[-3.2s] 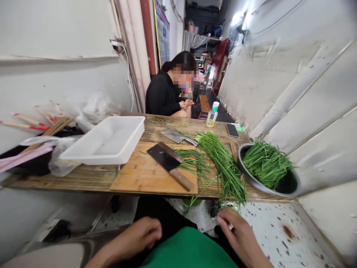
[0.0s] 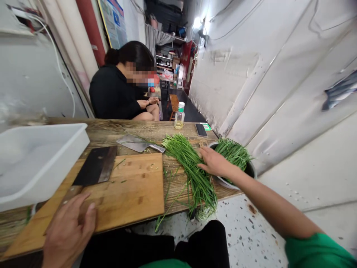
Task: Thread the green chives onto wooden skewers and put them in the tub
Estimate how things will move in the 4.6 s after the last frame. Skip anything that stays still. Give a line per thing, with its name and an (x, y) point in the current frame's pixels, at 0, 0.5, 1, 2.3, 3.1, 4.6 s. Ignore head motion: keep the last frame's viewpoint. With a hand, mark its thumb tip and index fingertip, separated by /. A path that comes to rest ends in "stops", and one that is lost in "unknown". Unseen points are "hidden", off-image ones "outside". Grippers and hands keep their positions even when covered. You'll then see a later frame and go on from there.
bunch of green chives: hidden hidden hidden (194, 150) (172, 145) (200, 199)
large bundle of green chives: (192, 167) (192, 167) hidden (211, 198) (211, 198) (190, 167)
wooden skewer: hidden hidden hidden (219, 128) (245, 109) (226, 207)
left hand: (97, 209)/(93, 192) (133, 185)/(136, 173) unknown
right hand: (199, 165)/(199, 151) (177, 164)/(189, 149) (184, 178)/(186, 162) (223, 131)/(218, 132) (254, 119)/(234, 125) (224, 213)/(223, 226)

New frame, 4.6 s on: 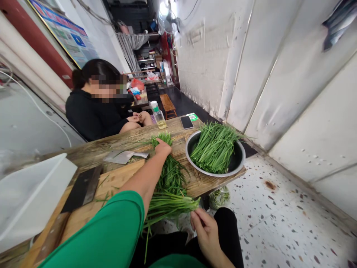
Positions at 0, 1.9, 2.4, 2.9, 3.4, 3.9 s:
bunch of green chives: (166, 205) hidden (246, 236) outside (110, 220) (125, 213)
large bundle of green chives: (169, 168) (61, 204) stops
wooden skewer: (197, 205) hidden outside (180, 232) (155, 199) (160, 195)
left hand: (172, 151)/(158, 139) (150, 211)/(149, 216) (170, 188)/(176, 184) (86, 189)/(95, 179) (140, 163)/(145, 162) (149, 167)/(152, 167)

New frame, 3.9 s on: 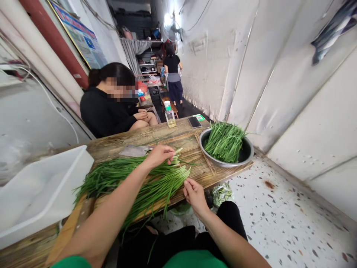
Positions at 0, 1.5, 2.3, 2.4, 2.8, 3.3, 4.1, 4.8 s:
left hand: (175, 152)/(175, 154) (180, 162)/(181, 164) (179, 162)/(181, 164) (179, 161)/(181, 164) (180, 163)/(181, 165) (179, 164)/(181, 166) (168, 152)/(170, 152) (176, 154)/(176, 154)

